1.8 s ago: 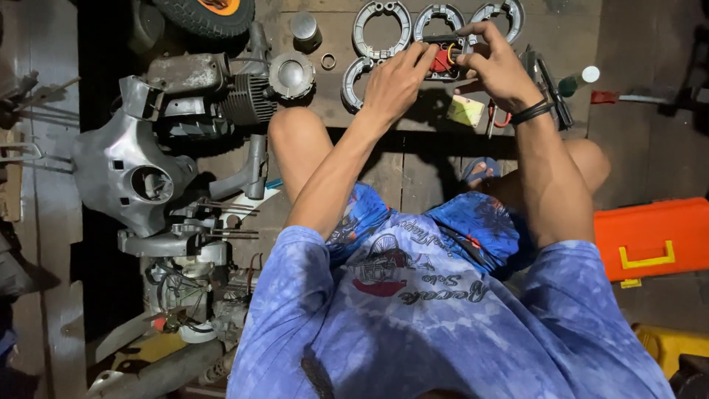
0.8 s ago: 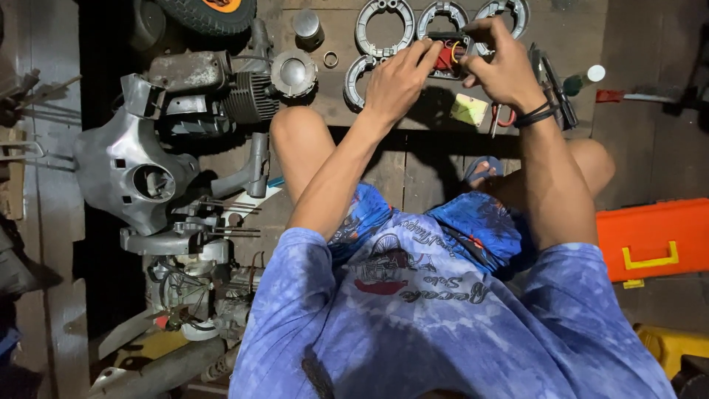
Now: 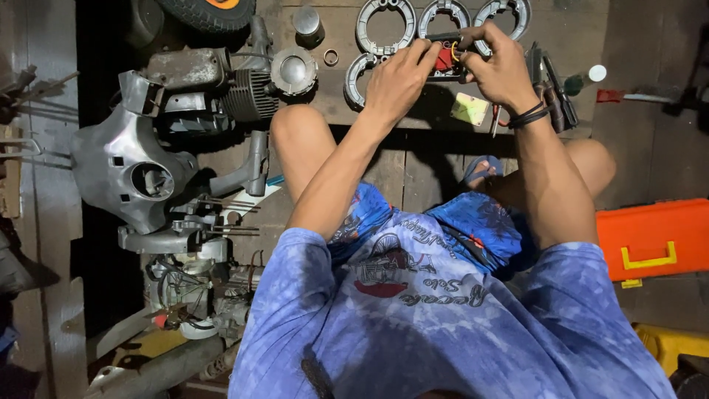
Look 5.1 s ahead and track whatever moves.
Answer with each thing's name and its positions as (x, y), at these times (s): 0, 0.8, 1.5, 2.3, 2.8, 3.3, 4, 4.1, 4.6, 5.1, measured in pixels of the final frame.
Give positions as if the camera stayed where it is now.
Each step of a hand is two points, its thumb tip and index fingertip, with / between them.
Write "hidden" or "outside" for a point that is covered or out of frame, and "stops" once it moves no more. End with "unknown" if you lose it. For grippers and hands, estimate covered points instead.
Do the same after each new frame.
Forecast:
metal housing with red ignition coil: (445, 58) (445, 57) (447, 50) (449, 43) (450, 44) (448, 41) (450, 36) (450, 36) (461, 31) (452, 34)
left hand: (420, 61)/(432, 39) (419, 63)/(430, 40) (421, 63)/(424, 16) (424, 48)/(421, 24) (425, 53)/(423, 29) (419, 47)/(418, 33) (417, 46)/(417, 43) (419, 46)/(417, 41) (437, 48)/(427, 30) (428, 38)/(421, 22)
right hand: (465, 56)/(465, 45) (464, 51)/(465, 44) (464, 50)/(483, 28) (466, 46)/(486, 26) (468, 48)/(487, 27) (466, 50)/(486, 18) (468, 47)/(482, 19) (470, 45)/(482, 18) (483, 39)/(496, 12) (477, 38)/(485, 14)

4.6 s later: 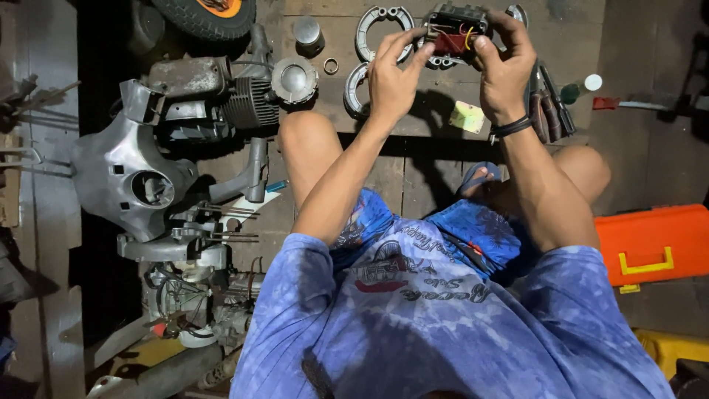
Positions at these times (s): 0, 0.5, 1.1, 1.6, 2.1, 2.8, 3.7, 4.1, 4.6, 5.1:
metal housing with red ignition coil: (455, 32) (447, 35) (444, 31) (449, 24) (448, 37) (445, 38) (441, 39) (444, 44) stops
left hand: (432, 49)/(422, 32) (423, 39)/(416, 24) (423, 34)/(416, 17) (425, 39)/(419, 26) (424, 37)/(412, 8) (424, 36)/(424, 8) (417, 35)/(417, 11) (431, 48)/(424, 16) (419, 60)/(425, 17) (422, 60)/(424, 21)
right hand: (477, 41)/(490, 13) (471, 39)/(479, 16) (467, 38)/(475, 7) (474, 38)/(483, 7) (477, 34)/(481, 8) (472, 36)/(477, 11) (467, 37)/(471, 9) (438, 55)/(448, 32) (433, 56)/(444, 39) (435, 55)/(441, 35)

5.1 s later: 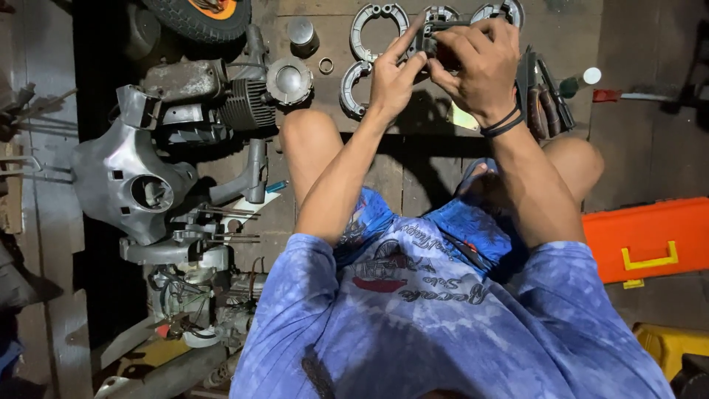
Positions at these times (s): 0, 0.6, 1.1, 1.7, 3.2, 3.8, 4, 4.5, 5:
metal housing with red ignition coil: (439, 45) (436, 49) (420, 64) (421, 64) (412, 61) stops
left hand: (420, 59)/(421, 20) (432, 61)/(435, 23) (398, 45)/(419, 32) (397, 49)/(422, 34) (379, 43)/(403, 26) stops
right hand: (432, 54)/(438, 34) (445, 57)/(453, 37) (423, 57)/(433, 47) (425, 65)/(440, 45) (431, 55)/(445, 34) (436, 50)/(440, 33) (437, 47)/(440, 35) (440, 52)/(437, 24) (435, 55)/(428, 36)

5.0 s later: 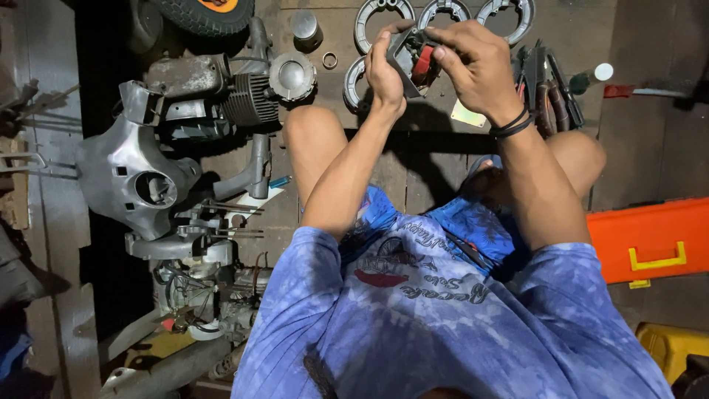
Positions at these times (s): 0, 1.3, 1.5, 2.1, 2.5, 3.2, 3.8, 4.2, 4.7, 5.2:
left hand: (383, 38)/(408, 24) (377, 36)/(401, 22) (379, 33)/(405, 19) (376, 33)/(401, 19) (392, 32)/(411, 21) (398, 34)/(410, 13) (412, 34)/(413, 23) (408, 33)/(404, 23) (405, 34)/(403, 24) (398, 32)/(395, 18)
right hand: (437, 51)/(430, 31) (410, 66)/(424, 28) (413, 59)/(426, 24) (416, 58)/(430, 26) (417, 60)/(425, 29) (412, 63)/(423, 34) (452, 46)/(456, 42) (425, 74)/(431, 60) (423, 73)/(422, 66) (422, 64)/(435, 51)

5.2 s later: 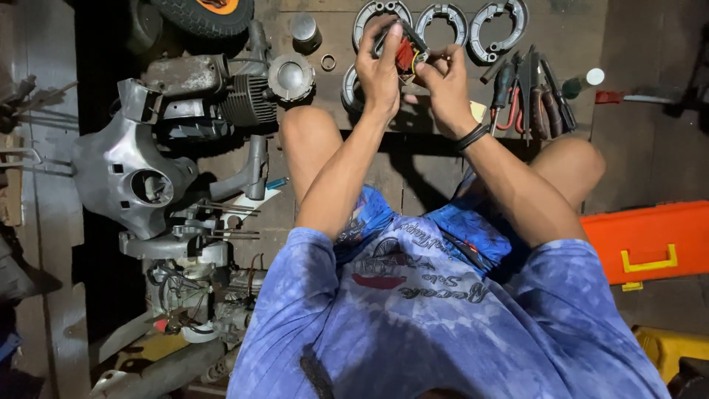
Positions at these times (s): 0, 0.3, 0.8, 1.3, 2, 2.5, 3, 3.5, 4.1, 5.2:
metal housing with red ignition coil: (407, 53) (411, 52) (432, 35) (432, 32) (448, 37) (447, 34) (446, 31) (449, 30) (448, 37) (442, 35)
left hand: (396, 34)/(394, 21) (400, 34)/(400, 21) (412, 37)/(407, 15) (410, 47)/(407, 26) (423, 53)/(415, 33) (420, 46)/(414, 34) (411, 46)/(410, 30) (418, 45)/(414, 33) (417, 49)/(413, 9) (415, 49)/(408, 13)
right hand: (420, 66)/(433, 53) (427, 63)/(427, 46) (448, 49)/(458, 18) (449, 46)/(459, 11) (468, 44)/(478, 13) (467, 43)/(473, 14) (464, 47)/(475, 14) (470, 48)/(480, 15) (474, 48)/(479, 14) (467, 49)/(464, 10)

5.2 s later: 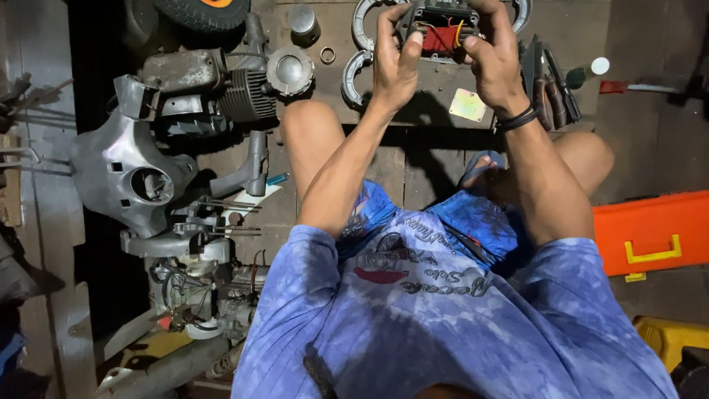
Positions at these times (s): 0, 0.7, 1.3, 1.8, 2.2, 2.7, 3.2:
metal housing with red ignition coil: (444, 29) (449, 30) (447, 45) stops
left hand: (417, 43)/(410, 6) (429, 43)/outside (428, 62)/(431, 25) (438, 60)/(444, 30) (437, 51)/(442, 29) (437, 60)/(442, 32) (426, 67)/(443, 30)
right hand: (469, 42)/(467, 3) (475, 37)/outside (451, 52)/(456, 16) (458, 60)/(452, 22) (459, 53)/(457, 16) (462, 58)/(459, 22) (471, 53)/(460, 20)

